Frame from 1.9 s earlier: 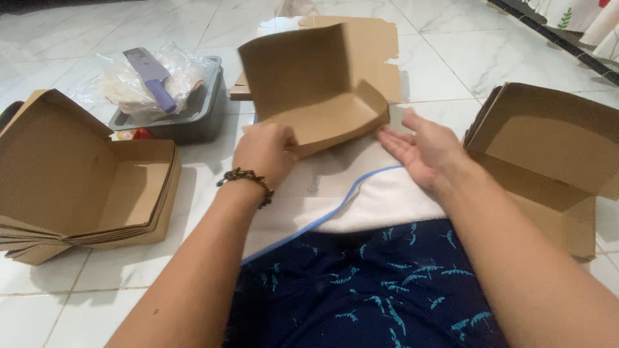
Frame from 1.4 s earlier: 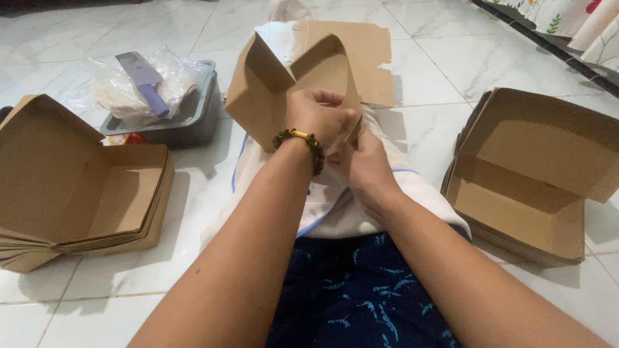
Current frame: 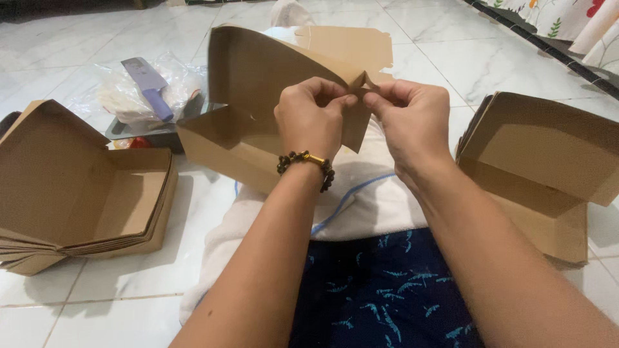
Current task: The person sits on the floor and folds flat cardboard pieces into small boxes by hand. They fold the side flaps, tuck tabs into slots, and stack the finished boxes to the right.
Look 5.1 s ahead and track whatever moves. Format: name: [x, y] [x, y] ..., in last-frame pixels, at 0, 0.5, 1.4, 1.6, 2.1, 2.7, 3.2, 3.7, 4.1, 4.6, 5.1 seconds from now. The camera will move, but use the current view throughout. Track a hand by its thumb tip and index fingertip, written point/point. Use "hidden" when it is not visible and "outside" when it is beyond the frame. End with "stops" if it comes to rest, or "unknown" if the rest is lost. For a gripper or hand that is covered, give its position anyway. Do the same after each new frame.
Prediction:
brown cardboard clamshell box: [263, 111] [262, 113] [257, 115] [260, 114] [269, 113] [282, 108] [292, 107] [292, 106] [290, 105] [344, 129] [350, 101]
left hand: [350, 97]/[344, 96] [356, 95]/[347, 96] [335, 94]/[337, 90] [349, 92]/[348, 86] [344, 86]/[346, 91] [374, 97]/[374, 98] [368, 87]/[373, 97] [325, 62]/[341, 70] [310, 56]/[328, 66] [247, 63]/[243, 70] [280, 101]/[291, 106]
right hand: [365, 95]/[361, 91] [364, 92]/[360, 95] [360, 100]/[362, 95] [364, 95]/[374, 93] [357, 107]/[362, 86] [369, 97]/[365, 80] [359, 105]/[352, 108] [336, 120]/[333, 126] [340, 123]/[335, 122] [403, 122]/[391, 130] [406, 122]/[393, 118]

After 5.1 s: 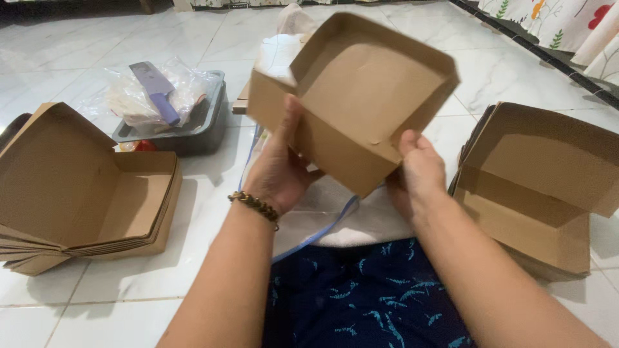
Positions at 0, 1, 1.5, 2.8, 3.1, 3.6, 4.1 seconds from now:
brown cardboard clamshell box: [353, 108] [312, 132] [321, 125] [330, 144] [326, 141] [330, 120] [508, 141]
left hand: [286, 107]/[295, 112] [252, 114]/[301, 102] [249, 121]/[239, 104] [289, 112]/[283, 110] [287, 111]/[283, 102] [263, 108]/[258, 84] [386, 119]/[416, 138]
right hand: [408, 130]/[395, 126] [334, 142]/[360, 120] [367, 128]/[360, 116] [363, 118]/[365, 122] [382, 121]/[363, 112] [330, 211]/[309, 166] [512, 211]/[468, 177]

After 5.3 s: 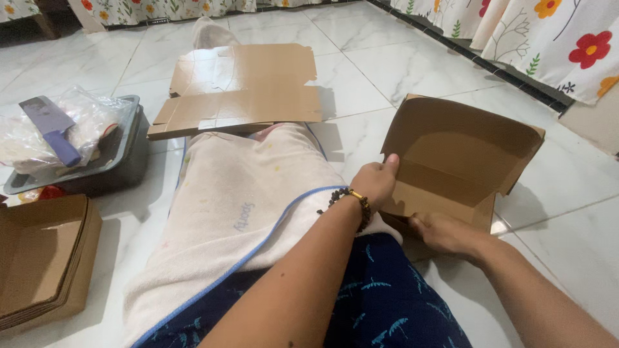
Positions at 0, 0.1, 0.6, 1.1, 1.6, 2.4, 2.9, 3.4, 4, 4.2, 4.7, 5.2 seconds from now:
brown cardboard clamshell box: [455, 169] [452, 170] [475, 162] stops
large stack of flat cardboard blanks: [240, 89] [240, 89] [240, 89] [251, 56] [245, 57] [226, 60] [229, 65] [229, 77] stops
thin bunch of flat cardboard blanks: hidden hidden hidden hidden hidden hidden hidden [235, 73] [233, 73] [227, 68] [226, 101] [244, 122]
left hand: [394, 156]/[388, 175] [391, 158]/[388, 172] [269, 119]/[275, 115] [188, 102]/[189, 105] [188, 99]/[184, 101] [193, 98]/[176, 96] [185, 129]/[178, 113] [184, 115]/[179, 109] [182, 95]/[182, 97] [179, 88]/[184, 90] [179, 136]/[187, 137] [178, 164]/[187, 168]
right hand: [411, 217]/[410, 234] [404, 212]/[400, 231] [336, 123]/[344, 116] [324, 103]/[321, 97] [301, 98]/[299, 97] [276, 104]/[281, 101] [276, 115]/[284, 106] [277, 105]/[286, 101] [289, 91]/[287, 96] [294, 81]/[288, 85] [304, 114]/[304, 113] [325, 140]/[319, 145]

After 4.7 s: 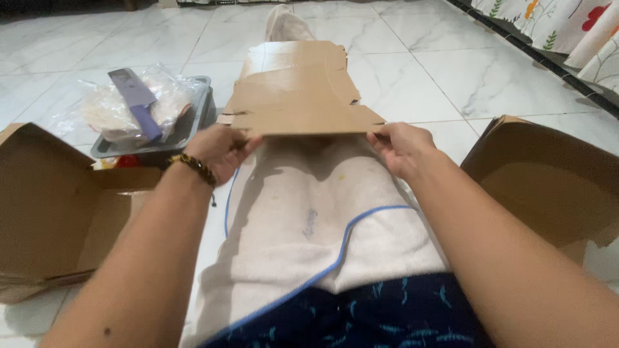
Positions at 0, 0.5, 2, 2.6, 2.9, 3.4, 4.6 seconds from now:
thin bunch of flat cardboard blanks: [298, 99] [317, 130] [337, 165] [329, 171] [331, 170] [335, 167] [330, 150]
left hand: [244, 130]/[250, 131] [239, 163]/[246, 166] [281, 218]/[261, 212] [275, 222]/[258, 217] [271, 215]/[264, 218] [293, 227]/[294, 225] [276, 153]/[274, 151]
right hand: [380, 127]/[378, 125] [406, 170]/[395, 171] [422, 204]/[427, 203] [384, 227]/[400, 227] [376, 230]/[399, 233] [374, 227]/[397, 229] [396, 220]/[408, 182]

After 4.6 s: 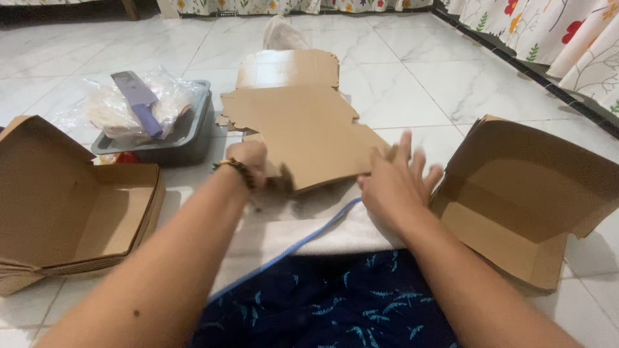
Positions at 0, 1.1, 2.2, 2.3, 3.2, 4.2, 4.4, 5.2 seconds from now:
thin bunch of flat cardboard blanks: [308, 133] [296, 139] [289, 132] [291, 131] [293, 137] [307, 146] [305, 145] [307, 138]
left hand: [262, 144]/[261, 143] [308, 185]/[312, 178] [328, 168]/[314, 150] [329, 168]/[313, 150] [330, 173]/[329, 168] [288, 183]/[290, 184] [289, 186]/[291, 187] [298, 171]/[292, 168]
right hand: [364, 181]/[372, 151] [364, 187]/[359, 180] [355, 160]/[360, 159] [356, 161]/[365, 158] [360, 175]/[363, 169] [333, 180]/[328, 175] [323, 168]/[323, 162] [330, 169]/[327, 165]

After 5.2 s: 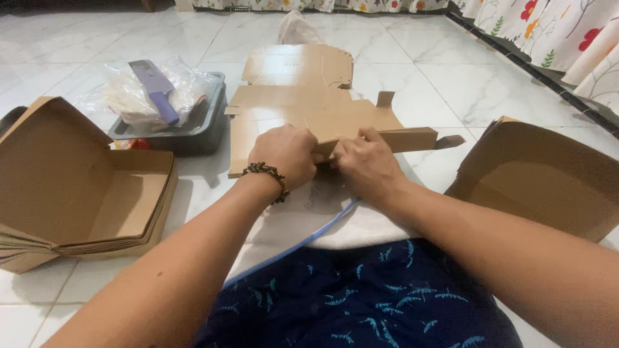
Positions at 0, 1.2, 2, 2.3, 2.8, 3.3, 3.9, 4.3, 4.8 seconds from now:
thin bunch of flat cardboard blanks: [324, 128] [330, 134] [325, 127] [337, 132] stops
left hand: [314, 159]/[308, 156] [251, 184]/[269, 161] [285, 162]/[284, 157] [281, 165]/[282, 169] [263, 155]/[262, 151] [251, 147]/[242, 159] [250, 150]/[242, 162] [236, 132]/[229, 138] [318, 135]/[330, 152]
right hand: [344, 160]/[341, 155] [316, 173]/[306, 168] [296, 147]/[311, 150] [304, 155]/[305, 151] [307, 167]/[307, 161] [302, 164]/[305, 156] [307, 169]/[307, 154] [308, 177]/[312, 117] [352, 164]/[353, 162]

